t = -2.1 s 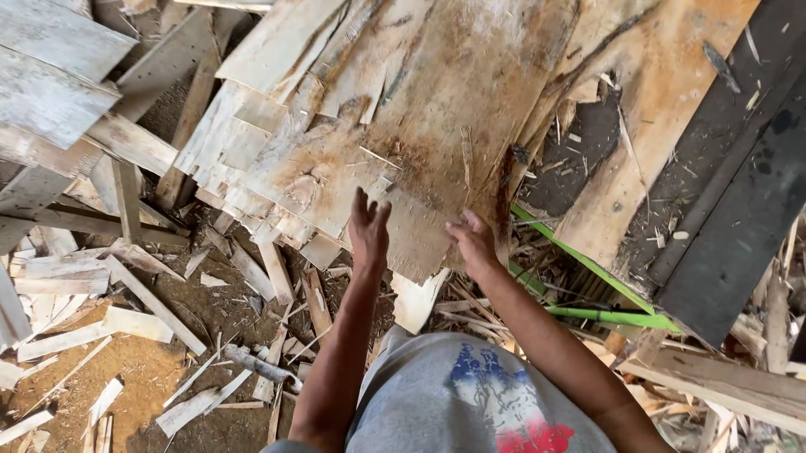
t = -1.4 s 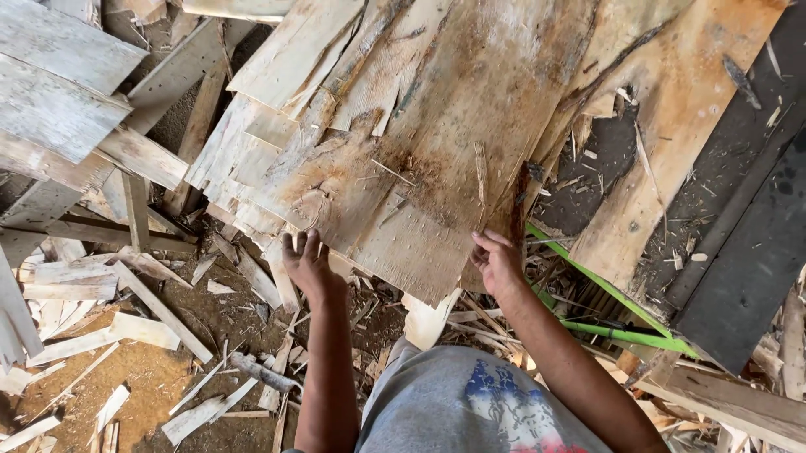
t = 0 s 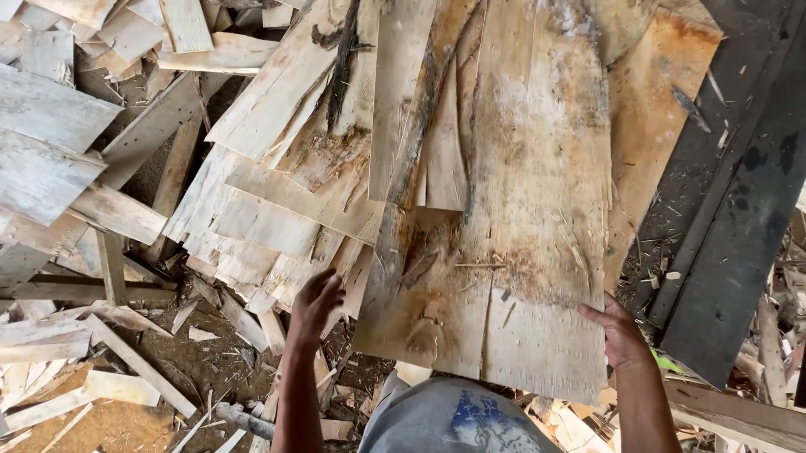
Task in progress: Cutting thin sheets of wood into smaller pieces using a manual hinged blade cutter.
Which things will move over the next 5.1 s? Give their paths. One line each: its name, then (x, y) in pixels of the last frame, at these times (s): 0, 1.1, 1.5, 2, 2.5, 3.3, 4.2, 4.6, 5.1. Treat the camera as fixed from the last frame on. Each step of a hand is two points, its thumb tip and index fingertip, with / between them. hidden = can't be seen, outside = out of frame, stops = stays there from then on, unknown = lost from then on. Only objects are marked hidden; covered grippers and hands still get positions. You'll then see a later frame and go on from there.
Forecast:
large stained veneer sheet: (516, 195) (531, 188) (543, 188) (604, 197) (708, 263) outside (684, 236) (740, 269) (741, 273)
pale veneer sheet with dark knots: (401, 88) (387, 37) (386, 59) stops
left hand: (336, 275)/(339, 266) (321, 84)/(320, 82) (356, 202)/(330, 185) (420, 319)/(397, 304) (505, 364)/(485, 347) (618, 393)/(622, 395) (567, 304)/(546, 283) (647, 367)/(644, 337) (586, 353)/(581, 337)
right hand: (582, 306)/(603, 292) (568, 330)/(584, 328) (573, 323)/(577, 310) (645, 346)/(650, 335) (743, 391)/(732, 369) (756, 335)/(726, 310) (684, 429)/(678, 426) outside outside

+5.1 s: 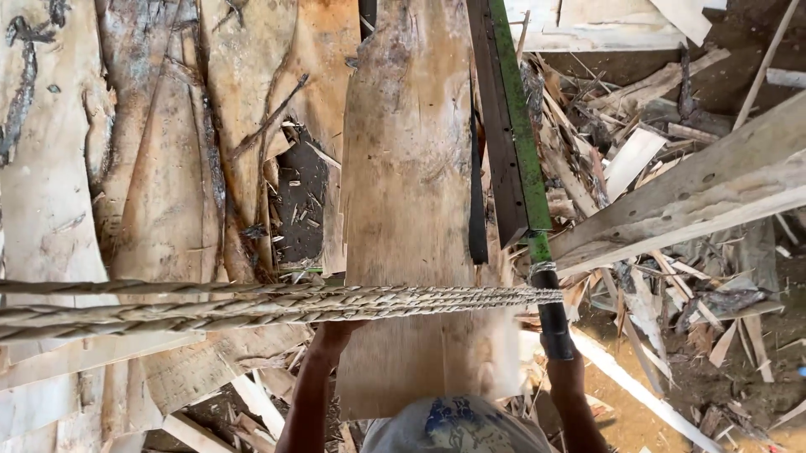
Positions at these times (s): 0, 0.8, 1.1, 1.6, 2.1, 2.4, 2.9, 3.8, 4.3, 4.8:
large stained veneer sheet: (409, 182) (427, 161) (433, 155) (432, 104) (431, 98) (431, 102) (415, 121) (433, 146) (430, 145) (425, 141)
green hinged cutter blade with handle: (514, 138) (526, 107) (519, 112) (515, 103) (514, 107) (523, 103) (527, 101) (522, 115) stops
left hand: (363, 317)/(361, 305) (389, 284)/(378, 267) (392, 263)/(378, 246) (398, 198)/(396, 184) (401, 171)/(398, 161) (399, 175)/(388, 161) (376, 250)/(374, 237) (456, 251)/(449, 209) (376, 301)/(374, 288) (396, 292)/(383, 277)
right hand: (539, 339)/(545, 335) (545, 289)/(556, 258) (532, 295)/(543, 268) (530, 287)/(542, 274) (527, 283)/(538, 267) (539, 287)/(544, 272) (561, 291)/(544, 288) (412, 351)/(408, 335) (510, 312)/(493, 309) (539, 296)/(529, 293)

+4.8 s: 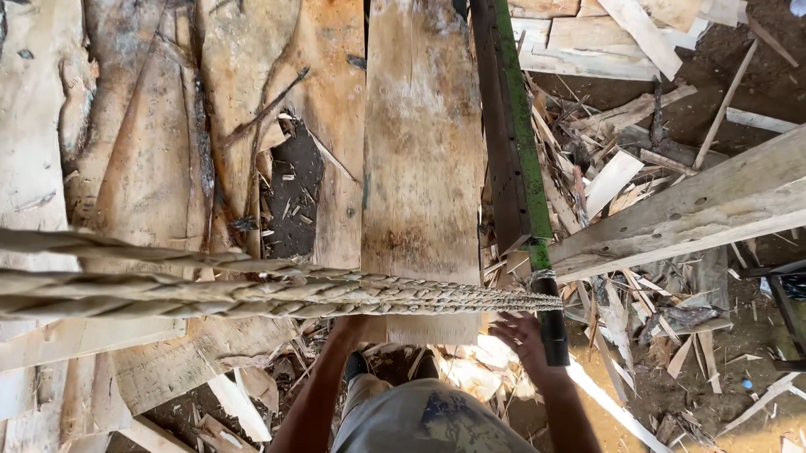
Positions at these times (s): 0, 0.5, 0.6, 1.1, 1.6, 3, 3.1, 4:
large stained veneer sheet: (422, 157) (429, 128) (430, 124) (424, 136) (428, 126) (420, 190) (414, 188) (37, 351)
green hinged cutter blade with handle: (519, 138) (528, 140) (524, 141) (536, 141) (506, 148) stops
left hand: (385, 306)/(371, 290) (397, 243)/(386, 234) (397, 235)/(388, 227) (395, 233)/(389, 230) (397, 235)/(384, 229) (394, 277)/(397, 271) (395, 286)/(394, 269) outside
right hand: (528, 320)/(518, 316) (532, 312)/(540, 290) (531, 317)/(540, 290) (564, 304)/(564, 278) (519, 317)/(524, 309) (465, 371)/(461, 356) (459, 371)/(456, 354) (297, 363)/(289, 342)

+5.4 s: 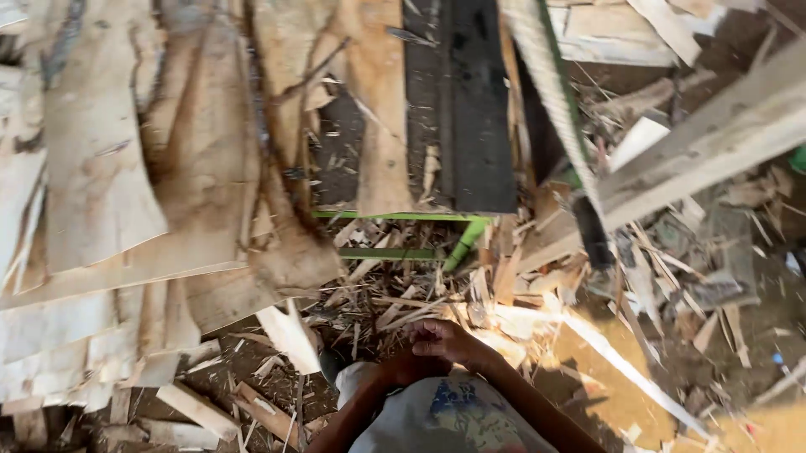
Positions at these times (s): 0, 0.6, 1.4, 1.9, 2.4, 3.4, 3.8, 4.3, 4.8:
long forked orange veneer strip: hidden (561, 160) (652, 100) (611, 89) (667, 43) outside outside outside (498, 87)
left hand: (438, 365)/(442, 358) (499, 363)/(499, 356) (601, 287)/(596, 284) (512, 330)/(508, 322) (542, 251)/(536, 252) (663, 95)/(659, 105) outside outside (478, 159)/(473, 158)
right hand: (416, 348)/(408, 332) (480, 355)/(473, 337) (579, 224)/(593, 217) (569, 205)/(567, 214) (618, 161)/(616, 178) (787, 195)/outside (706, 189)/(700, 188) (633, 196)/(636, 170) (730, 214)/(717, 211)

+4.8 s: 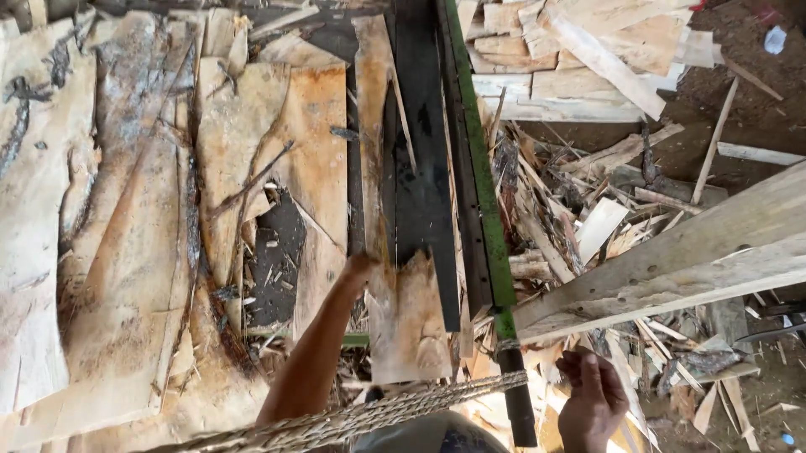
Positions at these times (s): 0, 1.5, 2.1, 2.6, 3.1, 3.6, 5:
long forked orange veneer strip: (375, 201) (389, 218) (390, 231) (380, 230) (361, 232) (367, 228) (380, 201)
short veneer piece with knot: hidden hidden hidden hidden (464, 321) (540, 257) (290, 216)
left hand: (380, 260)/(378, 257) (394, 245)/(387, 231) (400, 284)/(399, 272) (412, 309)/(410, 308) (390, 291)/(389, 285) (384, 313)/(381, 299) (391, 210)/(392, 204)
right hand: (592, 358)/(582, 352) (504, 359)/(505, 348) (491, 352)/(497, 343) (477, 333)/(474, 324) (494, 348)/(489, 343) (526, 314)/(540, 318) (490, 270)/(496, 240)

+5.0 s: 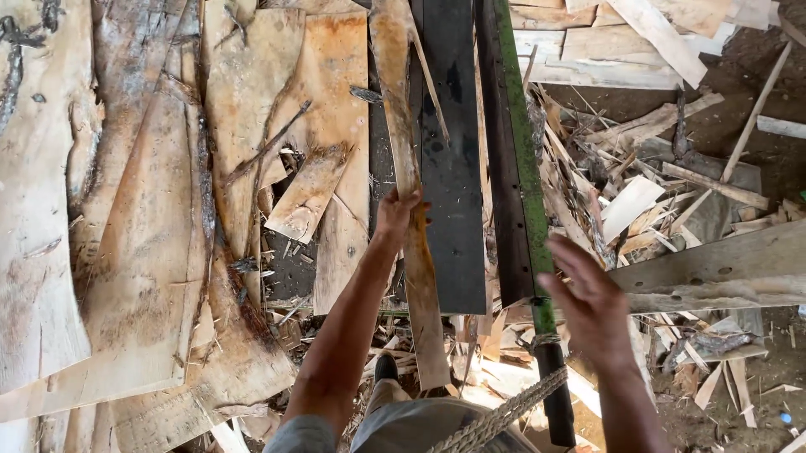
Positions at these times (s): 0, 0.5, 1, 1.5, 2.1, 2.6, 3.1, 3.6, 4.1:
green hinged cutter blade with handle: (519, 170) (519, 170) (519, 170) (519, 170) (519, 170) (519, 170) (512, 177) (507, 166) (493, 178)
long forked orange veneer strip: (405, 182) (409, 162) (383, 221) (245, 213) (400, 196) (420, 192) (445, 175) (452, 169) (447, 178)
left hand: (418, 194)/(418, 187) (393, 243)/(392, 230) (242, 385)/(248, 359) unknown
right hand: (544, 276)/(549, 242) (579, 321)/(583, 301) (438, 212)/(444, 147) (315, 201)/(321, 192) (407, 108)/(421, 100) (558, 289)/(564, 267) (516, 380)/(529, 332) (521, 361)/(544, 317) (513, 355)/(532, 324)

